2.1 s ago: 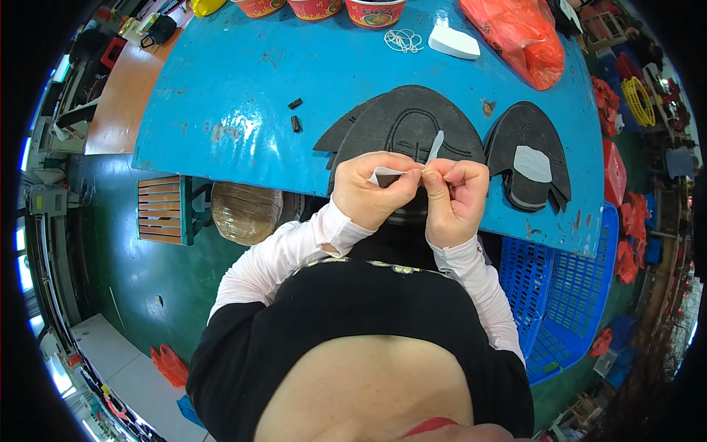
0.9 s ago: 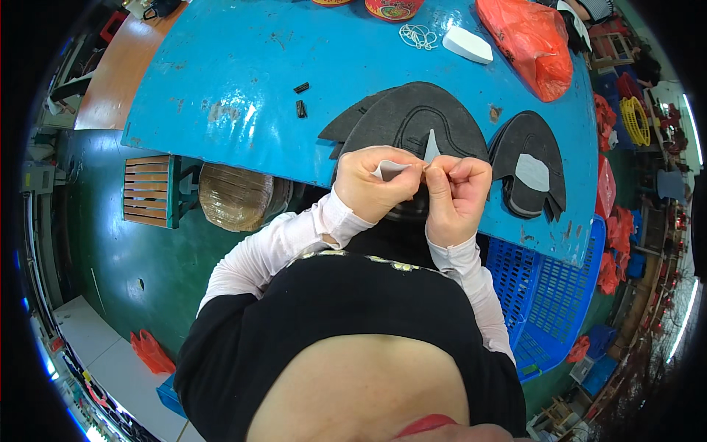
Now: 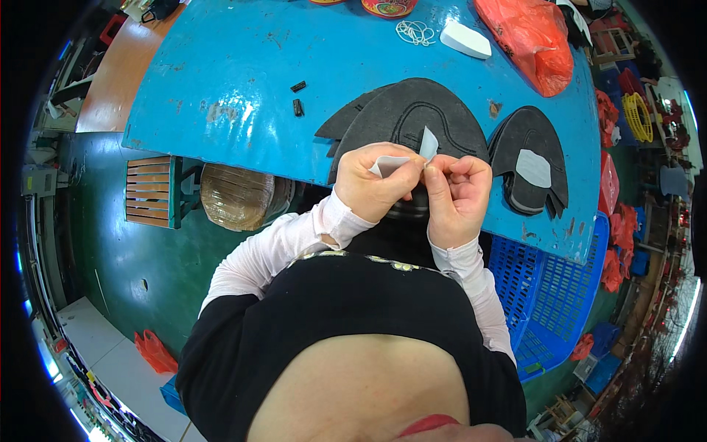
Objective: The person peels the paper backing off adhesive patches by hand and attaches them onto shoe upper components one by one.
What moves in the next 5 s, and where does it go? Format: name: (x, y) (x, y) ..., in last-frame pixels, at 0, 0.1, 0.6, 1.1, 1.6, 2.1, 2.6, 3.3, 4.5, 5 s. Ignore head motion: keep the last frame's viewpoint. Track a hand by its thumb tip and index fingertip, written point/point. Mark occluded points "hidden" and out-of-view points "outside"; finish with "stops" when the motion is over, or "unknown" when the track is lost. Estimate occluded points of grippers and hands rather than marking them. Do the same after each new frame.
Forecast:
light grey adhesive patch: (428, 146) (427, 145) (425, 153) (420, 139) (462, 150) (452, 171) (450, 173) (418, 141) (403, 147) (417, 152)
light grey adhesive patch: (388, 165) (389, 165) (381, 153) (392, 165) (397, 184) (350, 138) (397, 171) (383, 178) (348, 178) (381, 172)
black shoe upper: (413, 119) (413, 119) (413, 119) (413, 119) (413, 119) (413, 119) (413, 119) (413, 119) (413, 119) (422, 131)
left hand: (414, 166)/(423, 167) (414, 166)/(422, 165) (411, 155)/(415, 158) (419, 166)/(422, 159) (427, 228)/(414, 189) (383, 150)/(371, 162) (425, 180)/(442, 127) (378, 153)/(400, 143) (343, 159)/(374, 143) (365, 158)/(398, 136)
right hand: (430, 174)/(452, 167) (429, 173)/(452, 166) (435, 177)/(454, 173) (431, 173)/(429, 160) (479, 182)/(482, 169) (481, 190)/(478, 179) (465, 186)/(460, 171) (460, 163)/(450, 152) (378, 205)/(407, 133) (449, 164)/(478, 146)

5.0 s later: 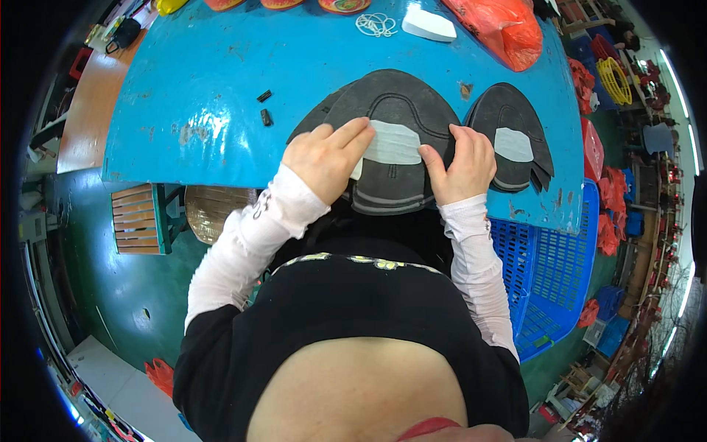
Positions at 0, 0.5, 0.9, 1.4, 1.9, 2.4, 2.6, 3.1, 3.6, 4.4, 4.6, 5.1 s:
light grey adhesive patch: (391, 144) (537, 135) (513, 137) stops
light grey adhesive patch: (357, 169) (313, 173) (368, 156) (350, 178) (389, 149) (441, 139) (437, 139) (427, 136) (414, 133) (414, 129) (420, 131) (418, 135)
black shoe upper: (392, 122) (541, 120) (509, 123) stops
clear patch backing film: hidden (347, 168) (410, 175) hidden hidden hidden hidden hidden hidden hidden hidden hidden
left hand: (339, 157)/(369, 131) (340, 154)/(359, 134) (407, 162)/(403, 146) (313, 124)/(382, 121) (382, 169)/(388, 139) (411, 191)/(426, 160) (406, 179)/(421, 153) (397, 170)/(409, 148) (391, 165)/(404, 148) (397, 158)/(411, 142) (403, 164)/(414, 147) (395, 164)/(404, 150)
right hand: (425, 151)/(453, 128) (570, 146)/(578, 147) (461, 174)/(478, 142) (404, 248)/(400, 232) (434, 185)/(448, 166) (424, 174)/(454, 157) (425, 167)/(446, 145) (416, 165)/(442, 143) (409, 157)/(431, 139) (414, 160)/(438, 142) (418, 157)/(438, 142) (413, 162)/(436, 148)

